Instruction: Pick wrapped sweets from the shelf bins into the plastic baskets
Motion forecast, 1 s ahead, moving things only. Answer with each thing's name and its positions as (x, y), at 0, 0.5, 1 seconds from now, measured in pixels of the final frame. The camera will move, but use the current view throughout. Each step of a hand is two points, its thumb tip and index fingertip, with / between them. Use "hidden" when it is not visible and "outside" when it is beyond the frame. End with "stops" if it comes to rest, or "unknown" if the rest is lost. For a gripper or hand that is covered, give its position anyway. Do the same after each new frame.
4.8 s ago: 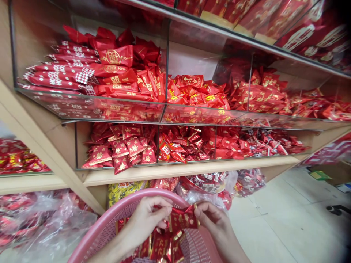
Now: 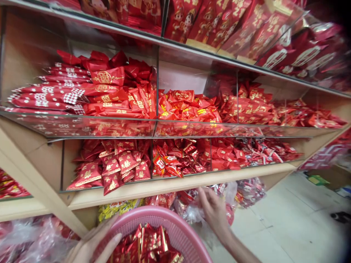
right hand: (198, 191)/(195, 196) (188, 149)/(183, 148) (205, 157)/(198, 153)

